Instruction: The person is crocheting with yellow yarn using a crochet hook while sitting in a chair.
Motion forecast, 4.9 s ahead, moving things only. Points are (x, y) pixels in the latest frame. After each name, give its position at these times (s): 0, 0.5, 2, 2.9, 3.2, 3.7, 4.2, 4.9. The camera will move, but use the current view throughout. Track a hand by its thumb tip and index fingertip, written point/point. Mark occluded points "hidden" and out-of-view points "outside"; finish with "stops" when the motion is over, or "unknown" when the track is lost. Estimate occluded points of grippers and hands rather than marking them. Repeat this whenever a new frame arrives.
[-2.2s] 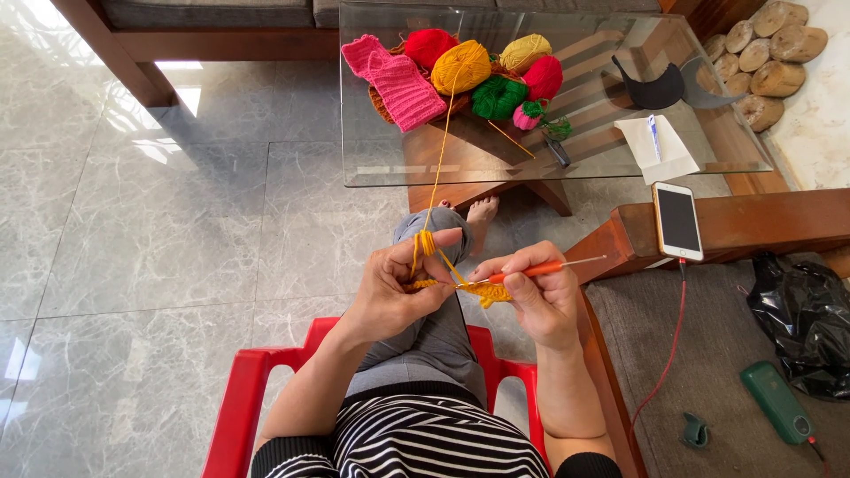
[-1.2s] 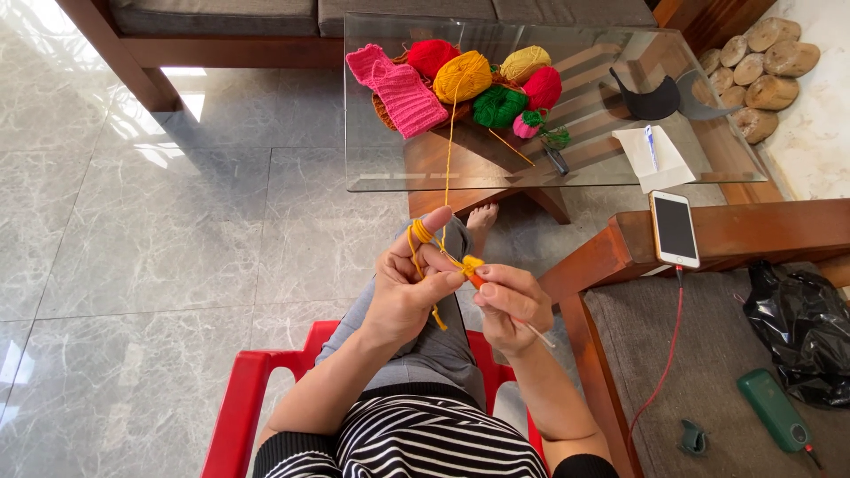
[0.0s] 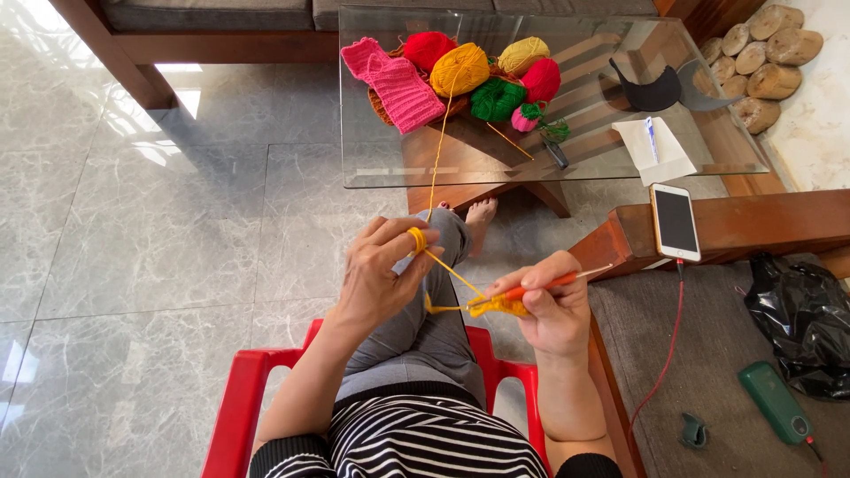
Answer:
orange-handled crochet hook: (542, 285) (528, 291) (505, 317) (480, 310) (525, 305) (538, 293) (509, 288) (482, 308)
yellow crochet piece with working yarn: (497, 305) (483, 311) (458, 294) (485, 284) (467, 292) (480, 316) (468, 285) (482, 279)
left hand: (439, 248)/(435, 246) (417, 346)/(445, 220) (461, 299)/(401, 200) (463, 289)/(412, 205) (456, 293)/(414, 200) (454, 305)/(464, 263) (468, 297)/(448, 238) (463, 283)/(445, 230)
right hand: (532, 290)/(529, 285) (505, 301)/(508, 294) (478, 311)/(476, 309) (469, 306)/(460, 311) (497, 301)/(501, 296) (521, 294)/(519, 289) (497, 291)/(501, 285) (471, 309)/(459, 306)

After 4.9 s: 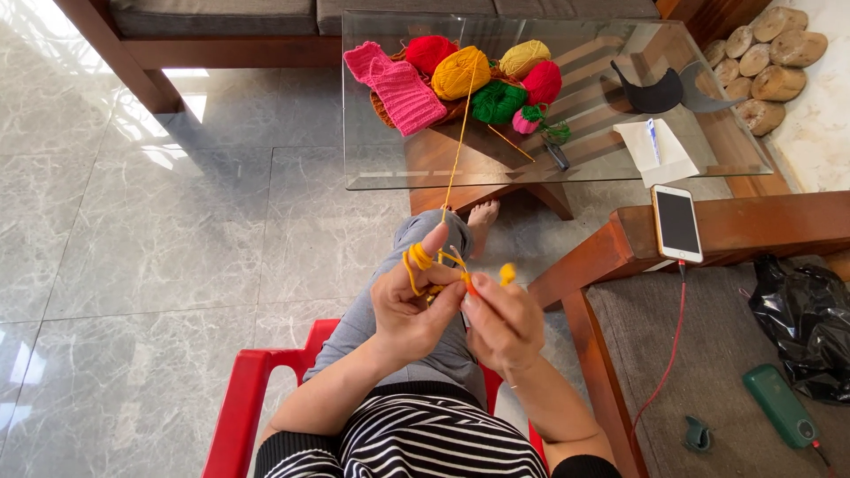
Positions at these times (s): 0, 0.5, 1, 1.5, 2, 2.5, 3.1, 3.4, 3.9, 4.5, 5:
orange-handled crochet hook: (481, 308) (509, 306) (522, 312) (527, 313) (530, 313) (521, 340) (527, 302) (500, 269) (534, 251) (535, 280) (544, 279)
yellow crochet piece with working yarn: (481, 279) (462, 293) (462, 308) (461, 330) (472, 314) (456, 333) (471, 327) (460, 261) (496, 279) (494, 319) (498, 291)
left hand: (462, 283)/(444, 231) (449, 286)/(415, 210) (441, 296)/(431, 227) (438, 315)/(454, 261) (452, 307)/(456, 243) (441, 317)/(461, 272) (450, 316)/(467, 271) (464, 259)/(456, 228) (440, 275)/(437, 280) (436, 241)/(432, 252) (490, 297)/(441, 198)
right hand: (469, 309)/(458, 306) (484, 301)/(483, 298) (496, 310)/(498, 307) (504, 315)/(505, 312) (505, 314)/(504, 313) (492, 340)/(487, 342) (502, 307)/(502, 304) (472, 270)/(475, 263) (522, 250)/(518, 249) (517, 293)/(511, 292) (524, 281)/(522, 274)

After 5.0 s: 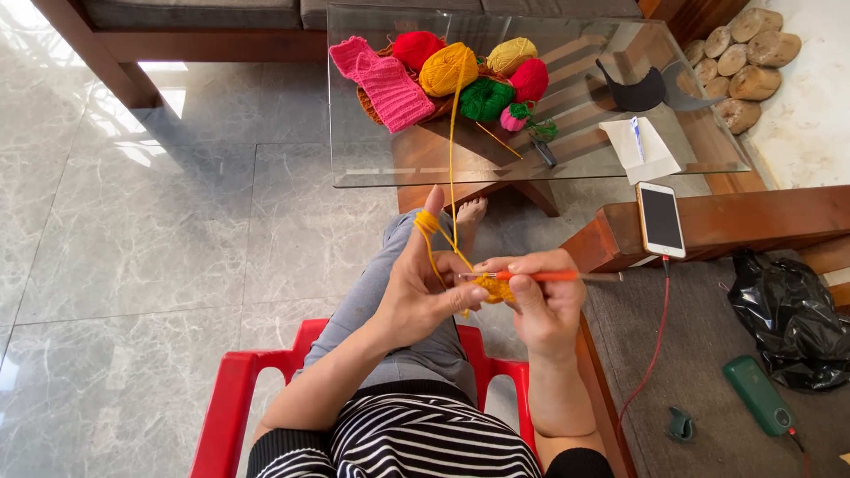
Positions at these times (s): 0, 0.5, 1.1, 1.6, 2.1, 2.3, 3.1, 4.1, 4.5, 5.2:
orange-handled crochet hook: (538, 276) (495, 313) (525, 263) (525, 269) (479, 307) (478, 292) (527, 279) (521, 287) (525, 321) (512, 305)
yellow crochet piece with working yarn: (493, 288) (473, 263) (477, 290) (477, 293) (465, 267) (467, 258) (474, 295) (483, 301) (477, 293) (463, 295)
left hand: (485, 294)/(434, 195) (474, 280)/(457, 209) (455, 299)/(458, 243) (447, 285)/(454, 240) (440, 259)/(432, 217) (456, 264)/(439, 213) (453, 274)/(448, 239) (475, 316)/(404, 182) (476, 299)/(434, 193) (452, 297)/(401, 190)
right hand: (519, 278)/(516, 271) (478, 296)/(476, 301) (511, 268)/(507, 263) (505, 275)/(504, 271) (455, 290)/(453, 283) (461, 286)/(463, 281) (513, 279)/(515, 275) (502, 289)/(506, 280) (495, 314)/(502, 308) (494, 304)/(491, 301)

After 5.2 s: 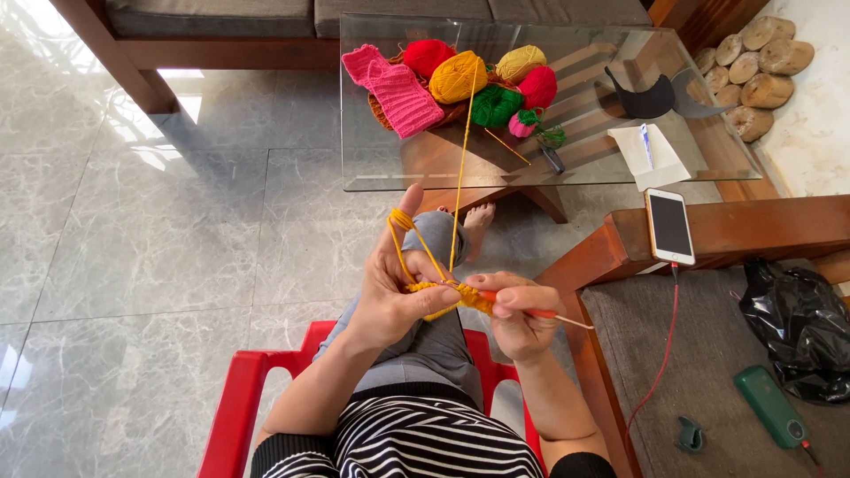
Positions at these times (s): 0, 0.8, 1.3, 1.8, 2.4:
orange-handled crochet hook: (518, 307) (538, 293) (518, 294) (493, 314) (526, 322)
yellow crochet piece with working yarn: (469, 296) (482, 321) (474, 280) (473, 282) (468, 300)
left hand: (458, 298)/(410, 192) (459, 311)/(462, 232) (474, 292)/(454, 215) (471, 294)/(430, 199) (450, 278)/(423, 195)
right hand: (500, 306)/(497, 302) (528, 301)/(522, 294) (495, 289)/(499, 284) (470, 304)/(473, 308) (503, 309)/(503, 300)

